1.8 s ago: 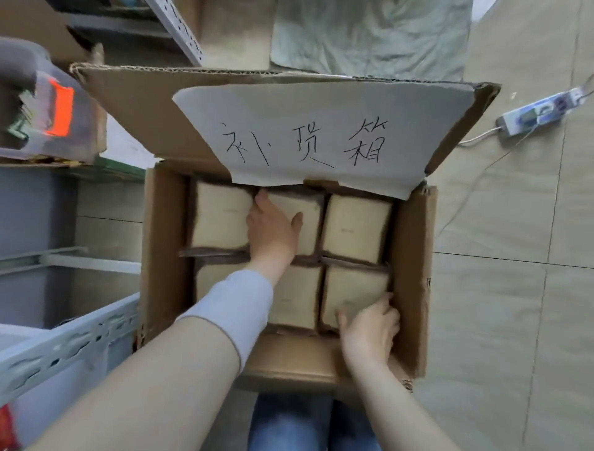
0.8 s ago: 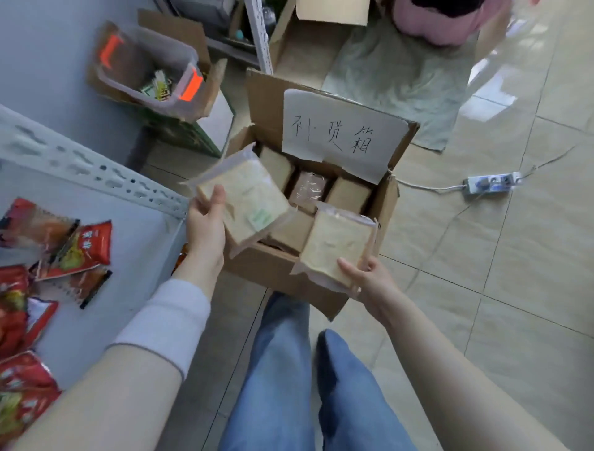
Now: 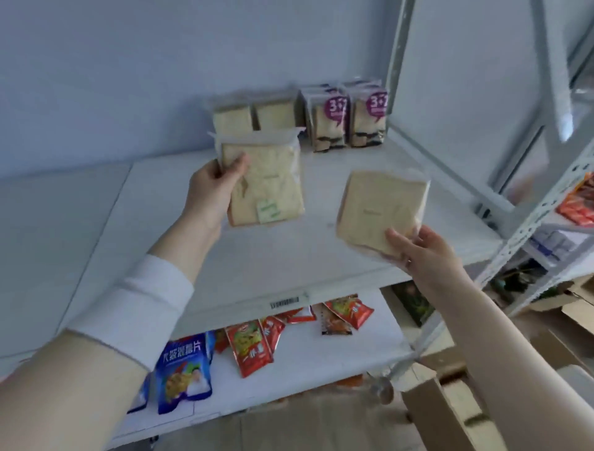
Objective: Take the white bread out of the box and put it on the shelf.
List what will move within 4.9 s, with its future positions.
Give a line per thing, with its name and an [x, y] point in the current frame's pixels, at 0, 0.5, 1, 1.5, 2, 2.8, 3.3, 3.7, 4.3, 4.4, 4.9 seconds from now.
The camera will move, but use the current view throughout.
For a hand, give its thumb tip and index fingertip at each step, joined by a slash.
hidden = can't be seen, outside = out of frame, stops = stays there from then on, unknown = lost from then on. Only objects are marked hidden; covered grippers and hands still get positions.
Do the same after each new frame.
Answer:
bagged white bread: [264, 181] [234, 148] [237, 133] stops
bagged white bread: [381, 212] [293, 141] [286, 127] [281, 121] stops
bagged white bread: outside outside outside outside outside outside outside outside [539, 442] [531, 434] [520, 391]
bagged white bread: [486, 446] [486, 446] [486, 446] [486, 446] [486, 446] [486, 446] [486, 446] [486, 449] outside outside outside
left hand: [246, 155]/[248, 164] [219, 136]/[209, 139] [227, 129]/[212, 128] [225, 127]/[199, 125] [268, 197]/[269, 184] [563, 429]/[547, 415] outside/[528, 437] outside [548, 432]/[528, 418] [539, 420]/[514, 406] [499, 362]/[502, 358]
right hand: [388, 236]/[386, 230] [298, 148]/[309, 141] [293, 139]/[305, 127] [282, 144]/[303, 114] [347, 210]/[353, 192] outside outside [476, 442]/outside outside outside outside

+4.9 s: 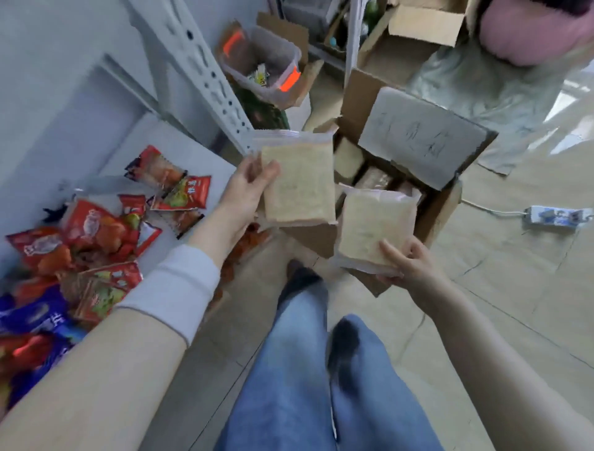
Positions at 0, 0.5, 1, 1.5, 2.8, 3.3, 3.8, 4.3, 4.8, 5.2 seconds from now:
bagged white bread: [297, 181] outside outside outside hidden hidden hidden hidden hidden outside
bagged white bread: [375, 230] outside outside outside outside stops
bagged white bread: [347, 158] [347, 158] [347, 158] [347, 158] [347, 158] [347, 158] [348, 159] [348, 159] [316, 140] outside
bagged white bread: [327, 196] [327, 196] [327, 196] [327, 196] [327, 196] [327, 196] [327, 196] [329, 193] [365, 193] [226, 138]
right hand: [377, 239]/[378, 240] outside outside outside [301, 115]/[319, 79] [414, 243]/[422, 242] [330, 206]/[341, 214] [326, 199]/[330, 211] [368, 210]/[372, 212] [267, 171]/[271, 159]

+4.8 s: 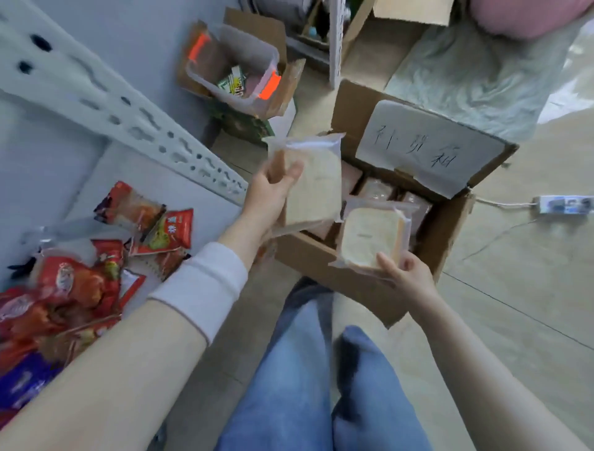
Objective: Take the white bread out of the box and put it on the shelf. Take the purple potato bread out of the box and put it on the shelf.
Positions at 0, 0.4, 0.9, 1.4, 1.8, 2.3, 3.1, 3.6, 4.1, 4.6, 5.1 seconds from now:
bagged white bread: [309, 184] hidden hidden outside outside outside hidden hidden hidden hidden hidden
bagged white bread: [372, 237] [215, 298] outside outside outside outside outside stops
bagged purple potato bread: [415, 209] [415, 209] [415, 209] [415, 209] [415, 209] [415, 209] [415, 209] [415, 209] [415, 209] [411, 218] [382, 208]
bagged purple potato bread: [392, 251] [392, 251] [392, 251] [392, 251] [392, 251] [392, 251] [392, 251] [392, 251] [392, 251] [388, 251] [417, 272]
right hand: [376, 255]/[381, 253] [252, 347]/[256, 305] outside outside outside outside [143, 334]/[98, 201] [468, 308]/[471, 275] [389, 260]/[416, 260] [378, 248]/[394, 262] [408, 276]/[416, 276]

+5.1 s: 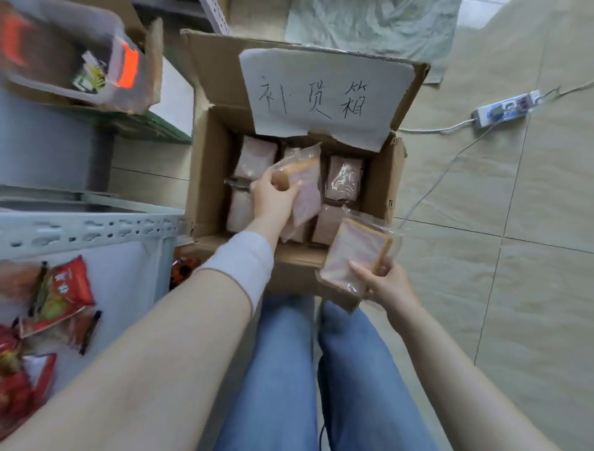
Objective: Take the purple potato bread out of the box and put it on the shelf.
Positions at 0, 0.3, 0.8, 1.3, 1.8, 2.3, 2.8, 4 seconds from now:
bagged purple potato bread: [299, 189] [126, 366] hidden hidden hidden hidden hidden hidden
bagged purple potato bread: [355, 255] [294, 362] hidden hidden hidden hidden hidden hidden
left hand: [299, 180]/[284, 174] [67, 390]/[36, 350] unknown
right hand: [346, 264]/[358, 257] [295, 386]/[312, 348] unknown

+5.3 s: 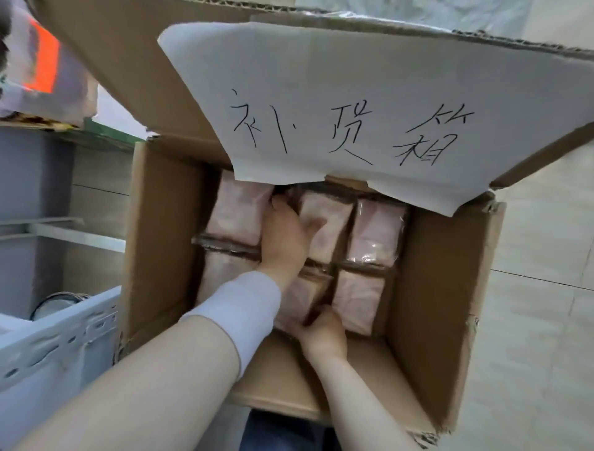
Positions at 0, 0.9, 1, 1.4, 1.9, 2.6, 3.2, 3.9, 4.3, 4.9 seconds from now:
bagged purple potato bread: [323, 226] outside hidden hidden hidden hidden hidden hidden hidden hidden
bagged purple potato bread: [299, 298] outside hidden hidden hidden hidden hidden hidden hidden hidden
right hand: [284, 317]/[310, 308] outside unknown

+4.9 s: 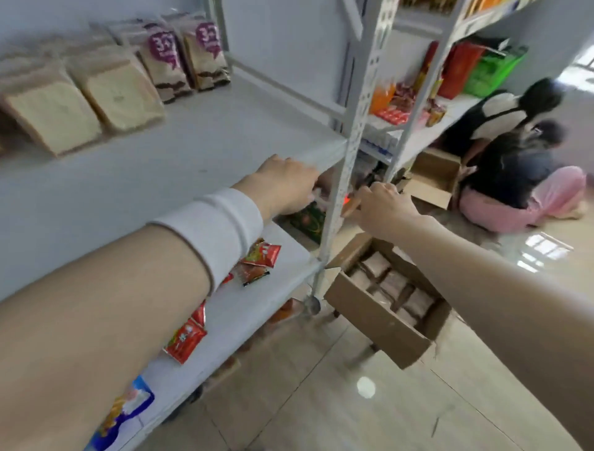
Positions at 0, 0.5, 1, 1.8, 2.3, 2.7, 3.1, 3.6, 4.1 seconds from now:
bagged purple potato bread: [375, 264] [375, 264] [378, 265] [378, 277] [382, 251] [199, 212] outside outside outside
bagged purple potato bread: [419, 302] [419, 302] [419, 302] [426, 292] [422, 275] [313, 222] [71, 220] outside outside
left hand: [313, 188]/[310, 174] [415, 270]/[406, 266] [385, 265]/[374, 252] [390, 268]/[374, 258] [389, 233]/[379, 231] [174, 202]/[168, 197] outside outside outside
right hand: [357, 205]/[360, 192] [461, 300]/[469, 298] [421, 303]/[436, 310] [421, 292]/[428, 299] [424, 280]/[425, 281] [322, 235]/[323, 228] [73, 233]/[83, 227] outside outside/[8, 113]

